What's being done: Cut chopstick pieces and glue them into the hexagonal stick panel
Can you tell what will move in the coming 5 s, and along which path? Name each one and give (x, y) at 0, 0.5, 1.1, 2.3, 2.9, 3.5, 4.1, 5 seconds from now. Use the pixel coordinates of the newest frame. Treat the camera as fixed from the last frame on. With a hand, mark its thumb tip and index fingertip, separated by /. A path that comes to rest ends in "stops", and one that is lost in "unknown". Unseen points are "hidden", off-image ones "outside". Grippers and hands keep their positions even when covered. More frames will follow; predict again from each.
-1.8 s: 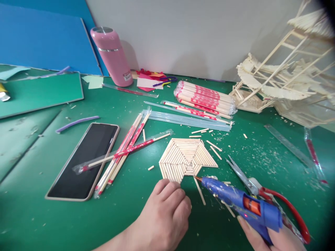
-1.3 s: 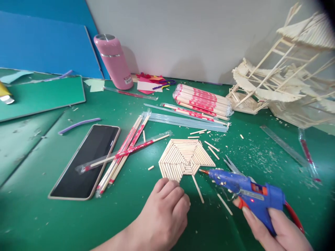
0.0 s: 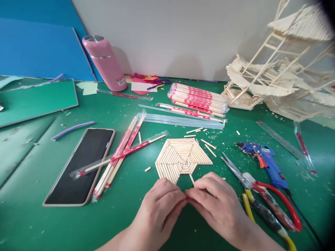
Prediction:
short chopstick piece: (186, 196) (185, 174) (184, 175) (183, 175) (184, 175) (186, 174) (185, 174) (189, 174)
left hand: (182, 199)/(192, 202) (175, 189)/(182, 185) (175, 190)/(182, 188) (175, 190)/(182, 188) (175, 189)/(182, 187) (176, 192)/(185, 172) (177, 190)/(185, 174) (186, 171)/(187, 175)
right hand: (193, 195)/(188, 198) (197, 176)/(191, 178) (195, 175)/(188, 178) (195, 178)/(191, 182) (194, 178)/(189, 167) (195, 174)/(191, 173) (194, 172)/(191, 168) (196, 178)/(193, 183)

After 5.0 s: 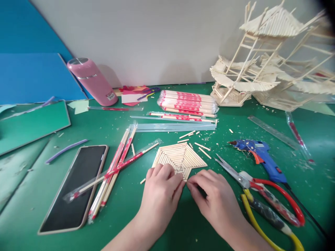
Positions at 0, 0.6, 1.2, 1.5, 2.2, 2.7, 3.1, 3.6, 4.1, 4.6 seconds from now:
translucent glue stick: (175, 127) (175, 127) (175, 127) (175, 127) (175, 127) (175, 127) (175, 127) (175, 127) (175, 127) (184, 125)
short chopstick piece: (185, 181) (184, 181) (178, 183) stops
left hand: (181, 179)/(183, 182) (180, 178)/(183, 182) (175, 186)/(175, 181) (175, 182)/(176, 186) (175, 184)/(178, 182) (177, 189)/(185, 180) (179, 191)/(186, 184) (186, 181)/(190, 187) (166, 143)/(167, 145) (183, 131)/(184, 122)
right hand: (192, 184)/(190, 190) (191, 184)/(190, 191) (187, 183)/(184, 181) (185, 182)/(182, 182) (184, 181)/(181, 184) (212, 177)/(205, 173) (216, 182)/(209, 178) (269, 150)/(265, 154) (282, 121)/(277, 127) (275, 133)/(270, 129)

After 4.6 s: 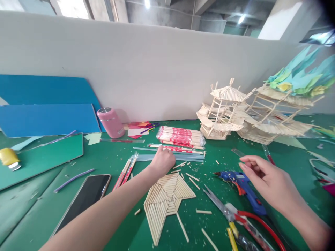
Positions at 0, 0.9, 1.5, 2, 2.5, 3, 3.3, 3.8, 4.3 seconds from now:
blue hot glue gun: (241, 182) (241, 182) (241, 183) (220, 166) (213, 175) (209, 180) (209, 181) (217, 178) (210, 186)
translucent glue stick: (179, 156) (292, 216) (257, 191) (253, 187) (237, 190) (231, 195) (232, 196) (236, 195) (229, 198)
left hand: (177, 162)/(178, 154) (294, 221)/outside (203, 204)/(205, 207) (234, 208)/(228, 198) (200, 184)/(200, 186) (195, 179)/(196, 186) (194, 180)/(196, 186) (181, 172)/(182, 178) (195, 177)/(196, 175)
right hand: (242, 167)/(242, 163) (284, 191)/(262, 190) (248, 198)/(254, 197) (231, 186)/(235, 182) (222, 191)/(223, 195) (217, 196)/(221, 203) (219, 198)/(220, 203) (227, 196)/(221, 193) (221, 206)/(221, 211)

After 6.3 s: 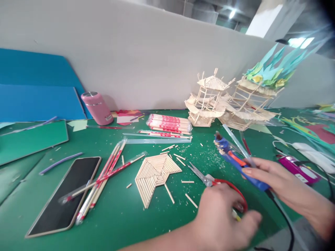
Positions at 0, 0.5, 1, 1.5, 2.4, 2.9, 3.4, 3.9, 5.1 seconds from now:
blue hot glue gun: (233, 156) (186, 149) (160, 134) (163, 134) (191, 148) (190, 150) (188, 149) (186, 148) hidden
translucent glue stick: (252, 165) (202, 163) (212, 176) (215, 177) (234, 152) (227, 151) (225, 150) (224, 147) hidden
left hand: (258, 219)/(254, 215) (199, 158)/(201, 157) (168, 137)/(169, 141) (170, 139)/(171, 142) (196, 163)/(194, 164) (200, 167)/(199, 168) (199, 166)/(199, 169) (197, 160)/(197, 164) (164, 208)/(172, 205)
right hand: (232, 164)/(231, 169) (190, 167)/(194, 158) (216, 185)/(208, 176) (218, 184)/(211, 173) (231, 158)/(225, 151) (218, 153)/(214, 159) (215, 153)/(211, 158) (218, 150)/(213, 144) unknown

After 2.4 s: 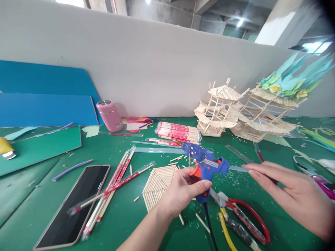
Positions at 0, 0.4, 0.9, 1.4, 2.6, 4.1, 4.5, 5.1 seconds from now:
blue hot glue gun: (207, 165) (206, 167) (204, 167) (201, 165) hidden hidden (228, 170) (233, 170)
translucent glue stick: (259, 174) (251, 173) (250, 174) (251, 172) hidden hidden (251, 159) (268, 169)
left hand: (213, 183)/(210, 183) (218, 188)/(215, 188) (216, 187)/(215, 189) (213, 180)/(212, 183) (175, 231)/(184, 228) (200, 205)/(198, 208) (200, 205)/(197, 209) (194, 213)/(193, 219)
right hand: (253, 179)/(245, 170) (236, 171)/(231, 177) (234, 172)/(229, 177) (237, 169)/(230, 161) unknown

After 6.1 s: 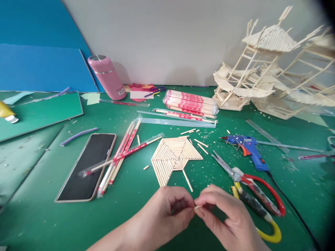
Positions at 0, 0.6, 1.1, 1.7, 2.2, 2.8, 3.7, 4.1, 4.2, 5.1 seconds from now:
short chopstick piece: (197, 207) (185, 202) (178, 173) (175, 171) (177, 170) stops
left hand: (194, 210)/(194, 220) (179, 203)/(182, 216) (170, 180)/(173, 169) (169, 176)/(174, 173) (172, 171)/(172, 175) stops
right hand: (200, 209)/(198, 210) (195, 205)/(188, 203) (187, 176)/(185, 176) (185, 174)/(182, 174) (184, 174)/(184, 173) (187, 173)/(186, 173) (187, 171)/(185, 173) (190, 173)/(184, 170) stops

